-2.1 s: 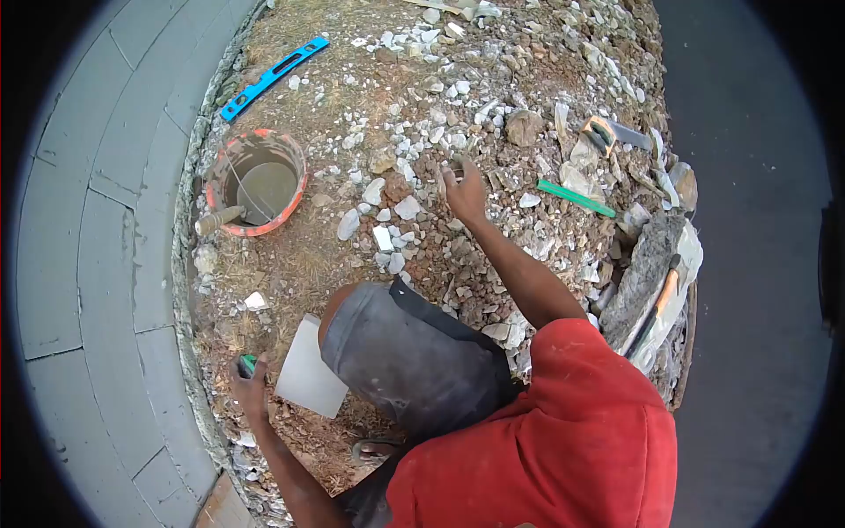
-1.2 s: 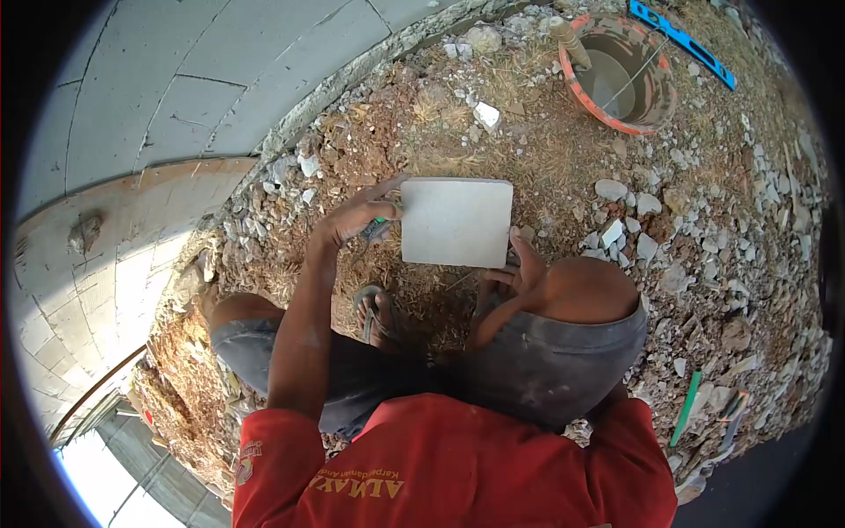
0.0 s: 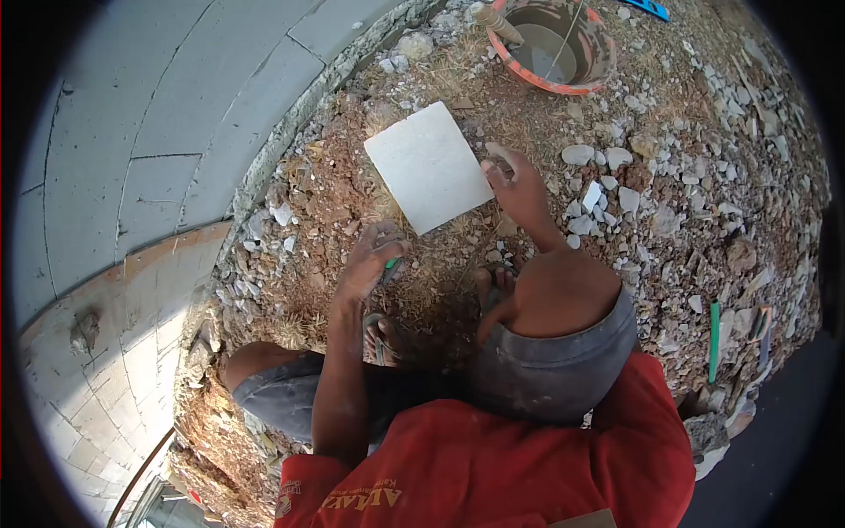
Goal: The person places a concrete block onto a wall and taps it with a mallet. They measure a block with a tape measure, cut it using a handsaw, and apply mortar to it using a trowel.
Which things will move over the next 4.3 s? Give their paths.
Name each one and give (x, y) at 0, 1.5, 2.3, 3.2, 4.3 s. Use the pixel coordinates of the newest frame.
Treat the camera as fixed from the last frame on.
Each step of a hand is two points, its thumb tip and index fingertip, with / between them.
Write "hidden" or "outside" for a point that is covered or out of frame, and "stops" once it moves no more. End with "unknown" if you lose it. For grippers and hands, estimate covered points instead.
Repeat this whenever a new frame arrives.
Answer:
white concrete block: (429, 168) (418, 169) (406, 175) stops
green and black tape measure: (391, 265) (386, 240) (396, 225) (340, 187) (373, 198)
left hand: (405, 241)/(396, 223) (386, 211)/(391, 196) (426, 232)/(382, 190) (352, 171)/(355, 170) (376, 193)/(378, 190)
right hand: (479, 162)/(482, 143) (475, 163)/(475, 150) (402, 217)/(397, 209) (389, 133)/(384, 128) (420, 147)/(417, 143)

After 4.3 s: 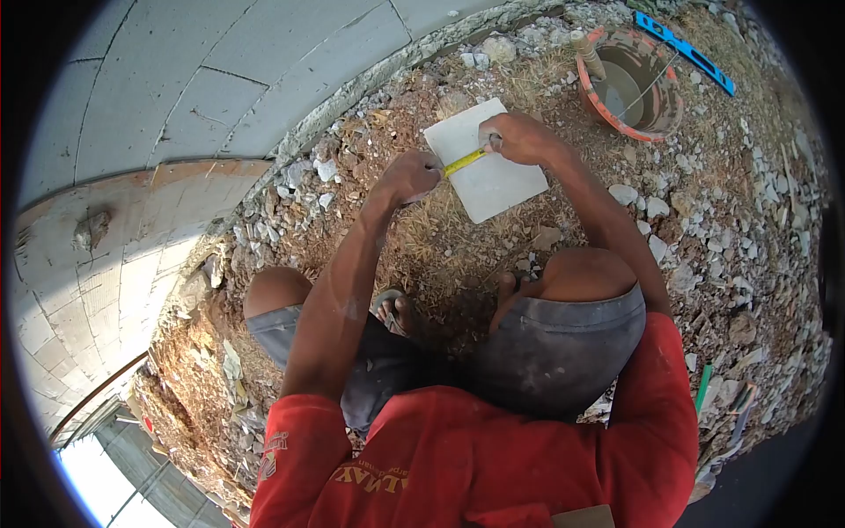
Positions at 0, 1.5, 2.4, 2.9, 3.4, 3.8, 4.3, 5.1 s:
white concrete block: (486, 164) (504, 152) (452, 168) (423, 177) (420, 164) (434, 143) (474, 133) (483, 118)
green and black tape measure: (429, 178) (446, 292) stops
handsaw with orange handle: (743, 414) (746, 416) (760, 404) hidden (407, 98) (344, 119) (445, 53) (494, 24)
left hand: (438, 173)/(439, 171) (478, 152)/(448, 150) unknown
right hand: (490, 144)/(488, 139) (751, 384)/(750, 375) unknown

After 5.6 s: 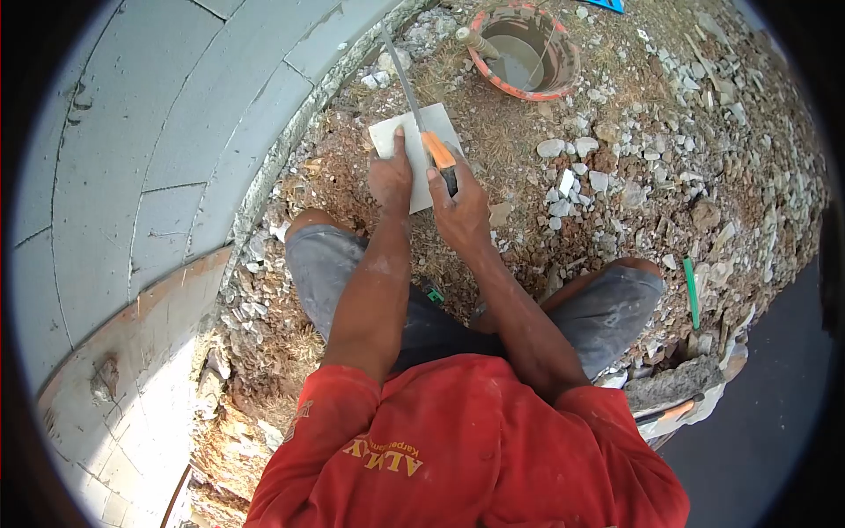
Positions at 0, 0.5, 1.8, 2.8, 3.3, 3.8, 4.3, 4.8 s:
handsaw with orange handle: (419, 121) (422, 126) (415, 133) (420, 156) (431, 180) (450, 202) (460, 218) (460, 210)
left hand: (402, 125)/(381, 149) (402, 127)/(385, 151) (397, 125)/(383, 129) (400, 133)/(378, 137) (401, 133)/(376, 141) (399, 125)/(380, 133) (398, 124)/(388, 129) (402, 127)/(369, 135)
right hand: (433, 167)/(450, 143) (435, 174)/(453, 149) (446, 172)/(449, 152) (456, 200)/(452, 196) (474, 236)/(474, 212) (501, 278)/(497, 255) (513, 293)/(512, 266) (523, 301)/(518, 276)

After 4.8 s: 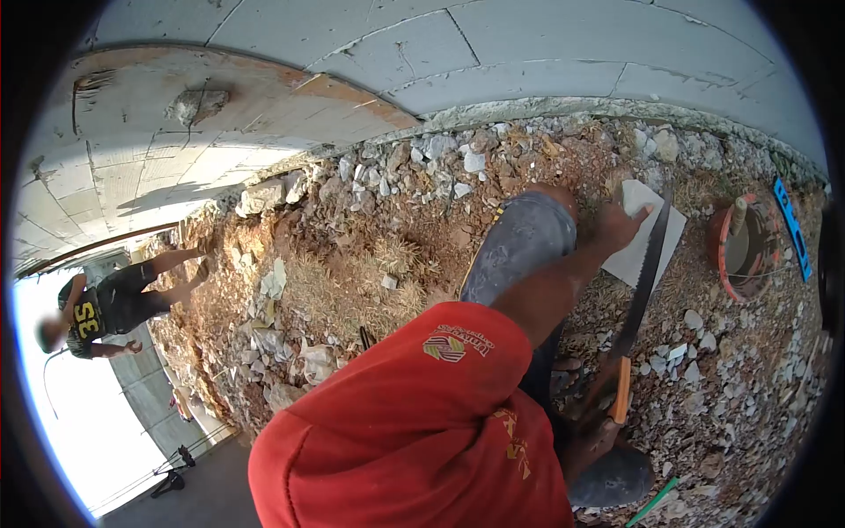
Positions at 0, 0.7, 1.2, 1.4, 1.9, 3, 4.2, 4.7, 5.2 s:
white concrete block: (644, 238) (642, 237) (640, 240) (654, 251) (667, 245) (673, 238) (669, 247) (681, 251) (681, 253)
handsaw with orange handle: (638, 310) (662, 252) (652, 422) (672, 411) (693, 334) (700, 263) (695, 286) (660, 346) (676, 320)
left hand: (648, 206)/(617, 180) (655, 205)/(632, 189) (646, 211)/(632, 196) (662, 239)/(656, 207) (639, 258)/(660, 182) (656, 245)/(682, 187) (677, 225)/(672, 189) (685, 221)/(680, 201) (689, 221)/(683, 203)
right hand: (614, 410)/(618, 388) (651, 311)/(653, 296) outside/(591, 506) (585, 507)/(612, 489) (651, 412)/(654, 387) (672, 328)/(678, 311) (674, 340)/(677, 321) (628, 414)/(647, 392) (648, 389)/(662, 369)

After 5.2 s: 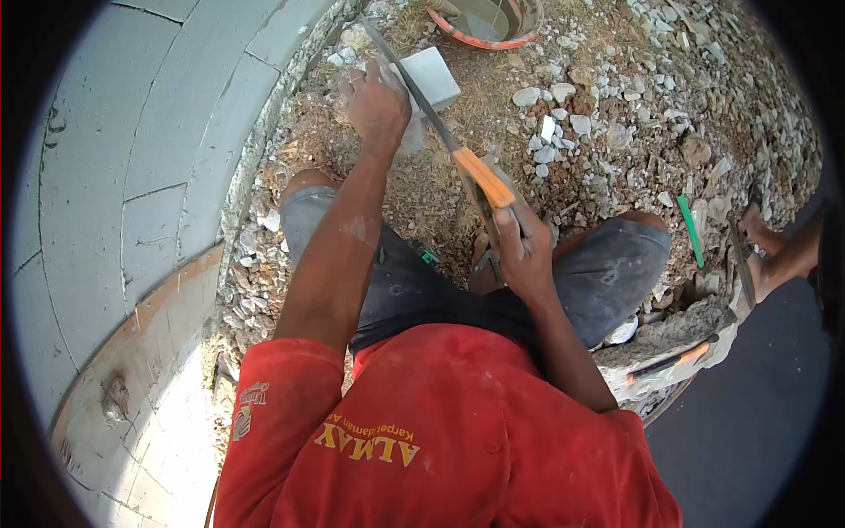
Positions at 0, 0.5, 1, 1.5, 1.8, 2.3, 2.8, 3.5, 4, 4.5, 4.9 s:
white concrete block: (420, 84) (406, 78) stops
handsaw with orange handle: (444, 135) (440, 120) (424, 98) (407, 77) (456, 155) (451, 141) (463, 156) (469, 171) (459, 162) (426, 113) (448, 154)
left hand: (388, 64)/(374, 60) (378, 46)/(366, 45) (373, 43)/(363, 46) (372, 33)/(356, 40) (366, 34)/(355, 41) (365, 37)/(354, 47) (368, 35)/(357, 46) (431, 51)/(384, 22) (430, 58)/(382, 29) stops
right hand: (497, 203)/(499, 171) (485, 186)/(490, 156) (465, 149)/(473, 125) (445, 119)/(453, 97) (508, 249)/(515, 212) (505, 237)/(506, 204) (506, 245)/(512, 209) (516, 258)/(520, 222) (497, 238)/(505, 204) (469, 160)/(468, 142) (503, 223)/(499, 194)

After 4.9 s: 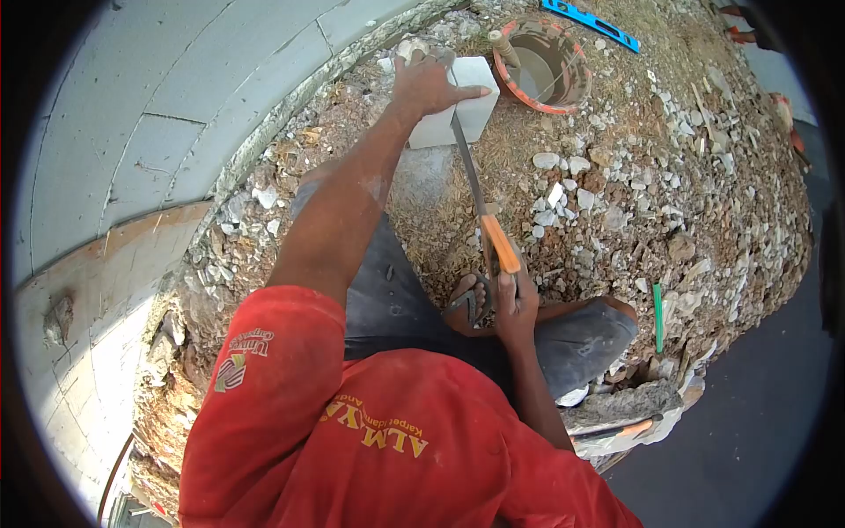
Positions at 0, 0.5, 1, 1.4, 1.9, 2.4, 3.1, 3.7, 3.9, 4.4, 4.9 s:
white concrete block: (453, 103) (455, 121) (456, 113) (461, 123) (446, 85) (448, 79) (448, 77) (445, 75) (439, 73) (444, 75) (447, 75)
handsaw with orange handle: (477, 191) (461, 163) (474, 143) (471, 161) (460, 130) (455, 116) (469, 165) (455, 107) (467, 154) (468, 169) (473, 177)
left hand: (486, 96)/(448, 54) (481, 128)/(455, 62) (475, 110)/(443, 51) (475, 137)/(458, 71) (457, 102)/(448, 36) (457, 94)/(446, 33) (454, 87)/(443, 30) (456, 86)/(444, 29) (450, 77)/(439, 25) (457, 87)/(444, 32) (459, 86)/(444, 28)
right hand: (508, 269)/(509, 242) (467, 201)/(489, 175) (476, 166)/(496, 139) (474, 192)/(494, 165) (463, 160)/(480, 137) (458, 149)/(474, 128) (476, 235)/(497, 203) (455, 136)/(473, 112) (475, 223)/(492, 193) (481, 236)/(497, 205) (485, 245)/(506, 213)

